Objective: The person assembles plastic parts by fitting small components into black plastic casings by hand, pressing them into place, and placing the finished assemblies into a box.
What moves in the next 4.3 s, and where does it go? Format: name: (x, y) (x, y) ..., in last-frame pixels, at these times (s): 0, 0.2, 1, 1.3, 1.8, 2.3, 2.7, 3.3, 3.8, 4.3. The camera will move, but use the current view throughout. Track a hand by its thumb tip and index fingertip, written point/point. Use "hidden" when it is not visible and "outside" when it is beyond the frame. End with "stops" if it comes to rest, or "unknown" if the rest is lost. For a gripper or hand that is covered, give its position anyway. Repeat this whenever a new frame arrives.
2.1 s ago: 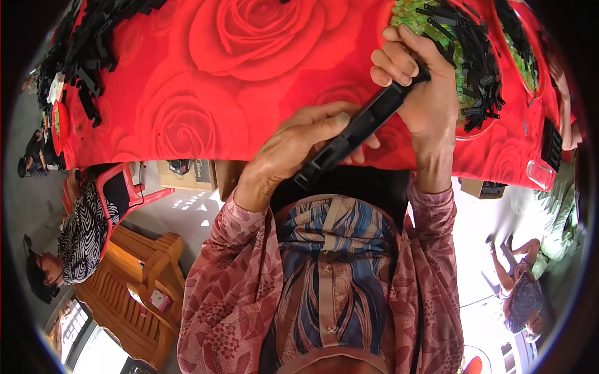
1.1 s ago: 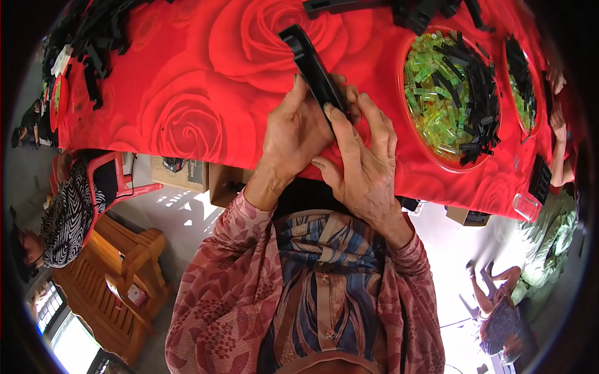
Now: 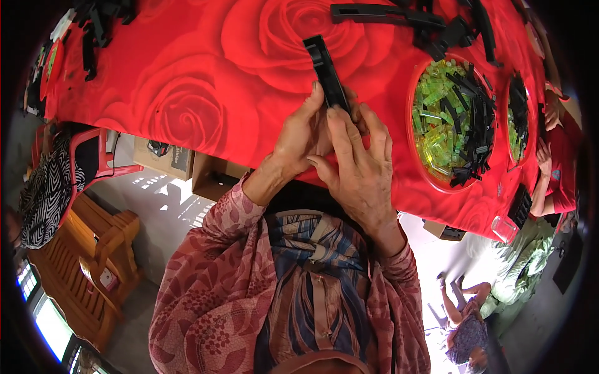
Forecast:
black plastic casing: (332, 92) (338, 108) (333, 104) (353, 111) (358, 128) (360, 134) (349, 127) (354, 122) (359, 128) (363, 123)
left hand: (310, 82)/(352, 97) (308, 80)/(353, 91) (300, 73)/(355, 86) (326, 95)/(370, 112) (352, 117)/(370, 124) (351, 129)/(363, 124) (337, 104)/(354, 121) (343, 104)/(359, 115) (352, 113)/(366, 118) (358, 114)/(370, 117)
right hand: (312, 157)/(334, 113) (340, 162)/(369, 126) (332, 169)/(360, 143) (359, 138)/(364, 127) (361, 139)/(344, 139) (364, 145)/(347, 143) (353, 138)/(335, 148) (357, 141)/(345, 153) (360, 132)/(342, 151) (370, 131)/(349, 154)

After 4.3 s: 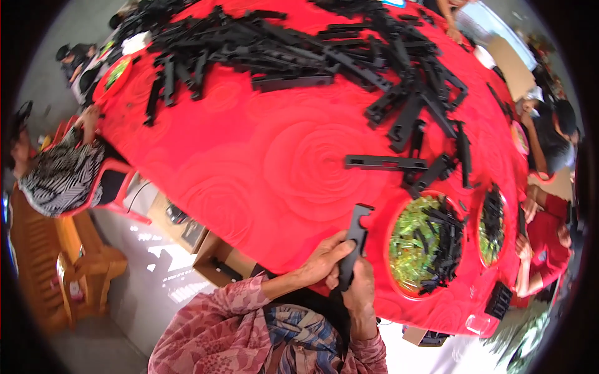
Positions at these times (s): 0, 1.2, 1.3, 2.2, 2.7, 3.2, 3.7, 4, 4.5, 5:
black plastic casing: (353, 246) (394, 250) (391, 247) (377, 250) (262, 195) (195, 279) (221, 266) (219, 268) (223, 263) (233, 269)
left hand: (350, 240)/(359, 242) (363, 276)/(366, 242) (364, 278)/(369, 240) (359, 280)/(371, 235) (275, 219)/(266, 207) (217, 277)/(219, 281) (240, 269)/(239, 272) (233, 265)/(233, 266) (240, 262)/(241, 267) (241, 262)/(243, 266)
right hand: (357, 252)/(339, 268) (397, 258)/(380, 235) (395, 257)/(380, 233) (370, 259)/(381, 234) (362, 258)/(357, 245) (348, 256)/(350, 248) (348, 257)/(348, 250) stops

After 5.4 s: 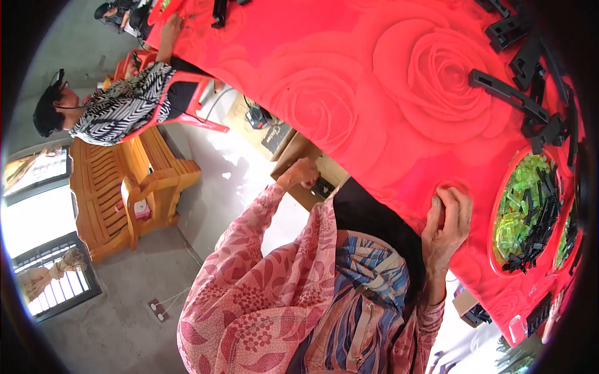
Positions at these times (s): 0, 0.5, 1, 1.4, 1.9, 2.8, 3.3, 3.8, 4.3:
black plastic casing: hidden hidden hidden hidden hidden outside outside outside (488, 43)
black plastic casing: outside outside outside outside outside outside outside (450, 21) (500, 55)
left hand: (313, 178)/(308, 177) (351, 199)/(336, 205) (432, 68)/(416, 89) outside (385, 1)/outside outside outside outside (446, 80)/(428, 36)

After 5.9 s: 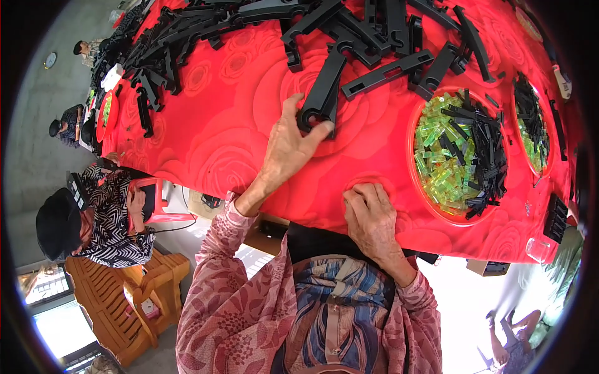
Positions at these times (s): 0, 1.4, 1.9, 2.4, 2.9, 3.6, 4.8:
black plastic casing: (324, 84) (351, 108) (382, 104) (372, 88) (374, 90) (398, 108) (398, 122)
small green level vial: hidden hidden hidden hidden hidden (414, 128) (401, 128)
left hand: (325, 127)/(302, 101) (343, 133)/(365, 105) (358, 83)/(391, 98) (360, 89)/(390, 96) (363, 91)/(391, 101) (380, 110)/(393, 112) (390, 118)/(396, 125)
right hand: (351, 205)/(350, 193) (350, 203)/(347, 193) (412, 193)/(415, 188) (422, 139)/(434, 133) (426, 146)/(435, 134) (427, 129)/(428, 122) (413, 128)/(415, 122)

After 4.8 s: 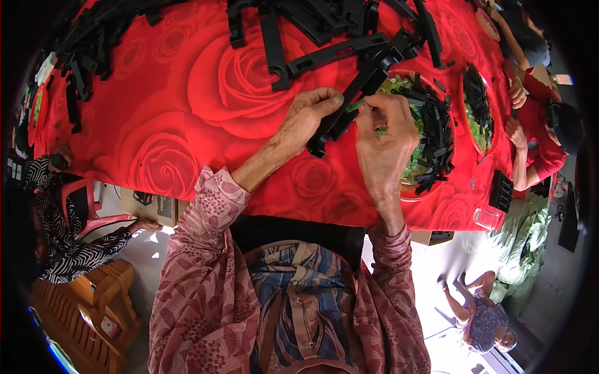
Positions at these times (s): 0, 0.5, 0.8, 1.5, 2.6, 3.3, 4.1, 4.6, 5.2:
black plastic casing: (352, 101) (353, 102) (354, 103) (363, 110) (372, 110) (367, 114) (359, 123) (360, 121) (299, 151)
small green level vial: (354, 108) (353, 106) (352, 107) (362, 112) (360, 119) hidden hidden hidden (303, 152)
left hand: (340, 97)/(344, 105) (339, 99)/(346, 110) (341, 102)/(351, 110) (356, 111)/(360, 117) (352, 121)/(354, 121) (343, 124)/(351, 126) (345, 134)/(364, 119) (352, 130)/(356, 126) (297, 154)/(294, 135)
right hand: (365, 108)/(370, 102) (366, 108)/(367, 96) (360, 112)/(362, 97) (391, 123)/(416, 102) (396, 98)/(409, 82) (392, 100)/(408, 84) (387, 101)/(403, 85) (389, 103)/(401, 88) (339, 123)/(349, 106)

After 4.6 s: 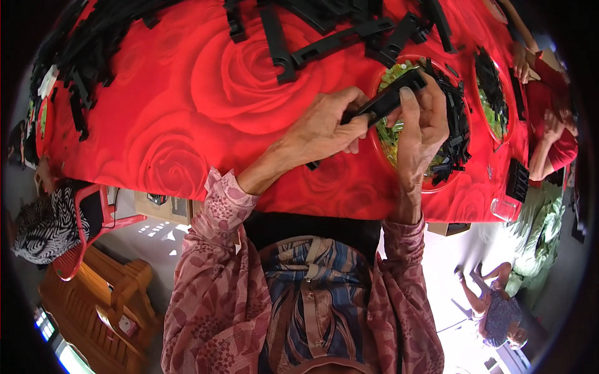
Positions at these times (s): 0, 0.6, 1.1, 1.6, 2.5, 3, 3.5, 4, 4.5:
black plastic casing: (373, 109) (311, 144) (315, 138) (324, 152) (311, 153) (307, 155) (308, 153) (310, 150) (317, 153)
small green level vial: hidden (315, 145) (321, 149) (327, 153) hidden hidden hidden hidden hidden
left hand: (364, 119)/(368, 115) (308, 147)/(304, 127) (318, 141)/(310, 125) (321, 196)/(316, 164) (288, 172)/(300, 156) (283, 168)/(291, 158) (280, 166)/(291, 158) (288, 162)/(291, 153) (290, 164)/(292, 147)
right hand: (402, 90)/(413, 73) (350, 113)/(360, 95) (331, 171)/(333, 157) (353, 163)/(348, 148) (316, 176)/(311, 154) (308, 185)/(305, 158) (308, 185)/(305, 161) (425, 147)/(433, 141) (434, 143)/(443, 135)

